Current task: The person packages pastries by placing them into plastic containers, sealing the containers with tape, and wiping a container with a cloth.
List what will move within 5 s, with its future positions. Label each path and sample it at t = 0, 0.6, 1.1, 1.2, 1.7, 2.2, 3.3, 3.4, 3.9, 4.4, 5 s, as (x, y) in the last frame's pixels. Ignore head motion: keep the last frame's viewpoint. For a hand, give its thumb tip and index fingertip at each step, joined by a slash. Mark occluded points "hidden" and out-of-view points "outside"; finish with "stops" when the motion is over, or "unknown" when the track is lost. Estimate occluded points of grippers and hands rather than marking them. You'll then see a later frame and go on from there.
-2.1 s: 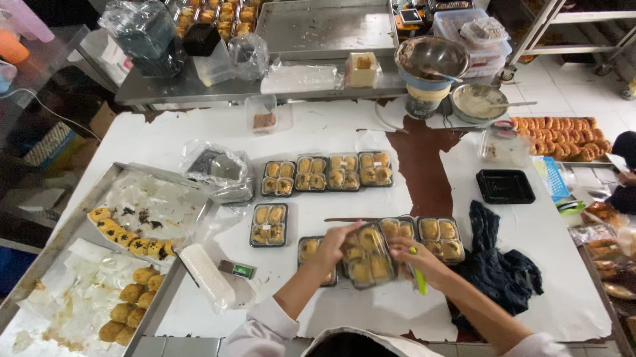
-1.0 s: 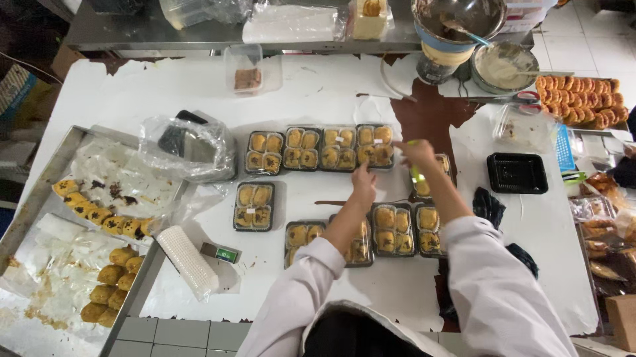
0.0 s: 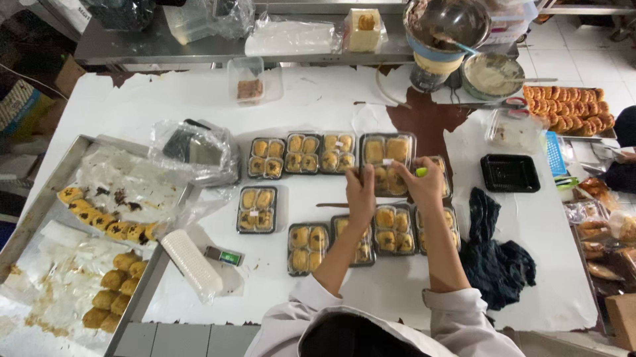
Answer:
black plastic tray of four pastries: (387, 165) (363, 189) (377, 215) (381, 224) (391, 245) (364, 284) (364, 294) stops
clear plastic lid: (387, 163) (363, 192) (378, 221) (381, 230) (390, 254) (366, 284) (376, 295) (375, 296) (416, 309) outside outside
lime green stapler: (420, 173) (406, 242) (421, 276) (423, 282) (436, 308) (429, 309) (429, 275) stops
dark blue cloth: (494, 258) (494, 258) (494, 258) (494, 258) (494, 258) (494, 258) (526, 280) (542, 312) outside outside (405, 327)
left hand: (370, 166)/(367, 175) (326, 201)/(336, 209) (322, 225)/(336, 226) (323, 226)/(338, 230) (323, 238)/(338, 243) (353, 258)/(351, 262) (365, 320)/(367, 268) (370, 312)/(364, 257) (410, 327)/(389, 279) outside/(421, 335) outside
right hand: (393, 165)/(410, 168) (399, 211)/(399, 212) (416, 248)/(410, 248) (418, 252)/(414, 260) (421, 286)/(425, 296) (415, 282)/(419, 276) (561, 311)/(566, 314) (593, 354)/outside outside outside outside

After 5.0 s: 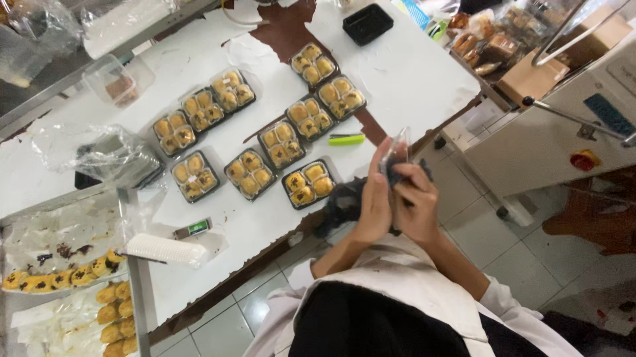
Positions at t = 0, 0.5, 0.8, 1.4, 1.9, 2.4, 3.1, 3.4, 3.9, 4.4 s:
clear plastic lid: (397, 164) (396, 158) (401, 161) (380, 168) (372, 173) (382, 158) (377, 163) (352, 158) (371, 173) (370, 169)
dark blue cloth: (363, 198) (424, 181) (405, 182) (385, 190) (391, 223) (391, 210) (377, 180) (375, 201) (392, 171) (374, 161)
left hand: (378, 179)/(385, 143) (365, 170)/(386, 130) (415, 178)/(397, 134) (398, 183)/(368, 145) (390, 178)/(353, 139) (354, 155)/(351, 153) (369, 171)/(378, 172) (334, 168)/(351, 162) (343, 180)/(357, 175) (355, 178)/(367, 159)
right hand: (394, 177)/(388, 175) (399, 202)/(396, 201) (402, 176)/(398, 169) (406, 210)/(395, 203) (394, 219)/(391, 216) (419, 166)/(420, 171) (388, 171)/(391, 175) (372, 206)/(372, 211) (380, 153)/(376, 157) (380, 160)/(375, 155)

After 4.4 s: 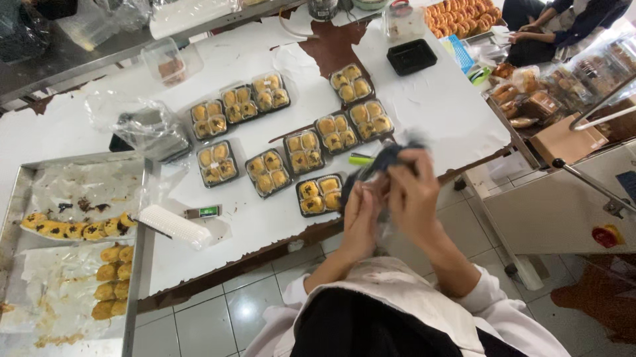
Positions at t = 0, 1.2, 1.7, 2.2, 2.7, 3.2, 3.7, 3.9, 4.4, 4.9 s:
clear plastic lid: (383, 188) (397, 177) (369, 170) (353, 171) (348, 178) (369, 189) (407, 172) (380, 175) (361, 166) (356, 162)
dark blue cloth: (383, 171) (423, 197) (400, 205) (376, 214) (416, 210) (394, 210) (400, 225) (396, 215) (372, 193) (360, 192)
left hand: (366, 194)/(382, 178) (341, 192)/(354, 195) (345, 196)/(369, 194) (317, 173)/(335, 150) (304, 178)/(322, 171) (328, 182)/(348, 186) (368, 179)/(352, 153) (351, 193)/(361, 157) (329, 193)/(331, 156) (332, 192)/(336, 152)
right hand: (394, 181)/(390, 175) (455, 192)/(458, 195) (379, 218)/(376, 211) (373, 228)/(373, 225) (441, 216)/(441, 214) (405, 188)/(401, 179) (419, 213)/(416, 207) (375, 242)/(376, 229) (372, 229)/(362, 213) (371, 229)/(349, 199)

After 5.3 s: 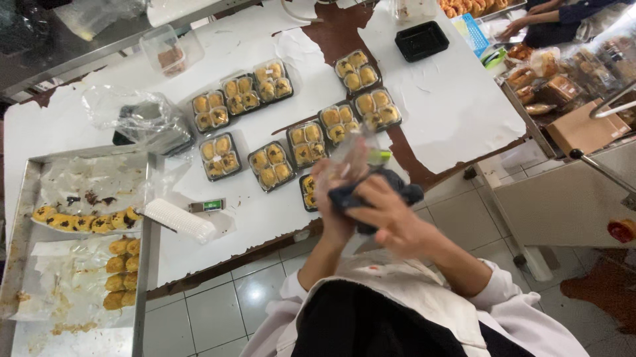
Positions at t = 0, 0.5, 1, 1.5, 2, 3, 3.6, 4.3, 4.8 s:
clear plastic lid: (345, 166) (340, 172) (340, 170) (334, 164) (335, 174) (345, 142) (352, 153) (317, 188) (321, 185)
dark blue cloth: (373, 196) (354, 209) (379, 201) (362, 180) (353, 184) (450, 147) (450, 137) stops
left hand: (322, 188)/(332, 157) (307, 197)/(320, 156) (330, 193)/(323, 148) (344, 192)/(315, 152) (337, 201)/(302, 160) (369, 173)/(292, 165) (324, 172)/(289, 159) (296, 197)/(296, 199) (292, 192)/(299, 192)
right hand: (382, 224)/(349, 208) (362, 232)/(333, 202) (369, 210)/(328, 176) (345, 201)/(331, 157) (344, 218)/(355, 180) (482, 74)/(505, 66) (378, 151)/(370, 155) (312, 172)/(317, 156) (344, 172)/(346, 180)

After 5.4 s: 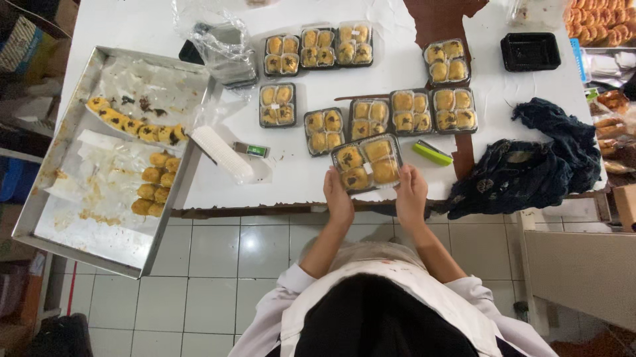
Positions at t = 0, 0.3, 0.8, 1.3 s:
black plastic tray of four pastries: (368, 165) (352, 177) (340, 217) (375, 152)
clear plastic lid: (368, 165) (355, 178) (344, 225) (371, 177)
left hand: (330, 170)/(342, 166) (318, 172)/(332, 177) (306, 197)/(323, 197) (334, 150)/(339, 163)
right hand: (406, 167)/(395, 172) (391, 184)/(386, 189) (374, 238)/(363, 226) (399, 186)/(388, 172)

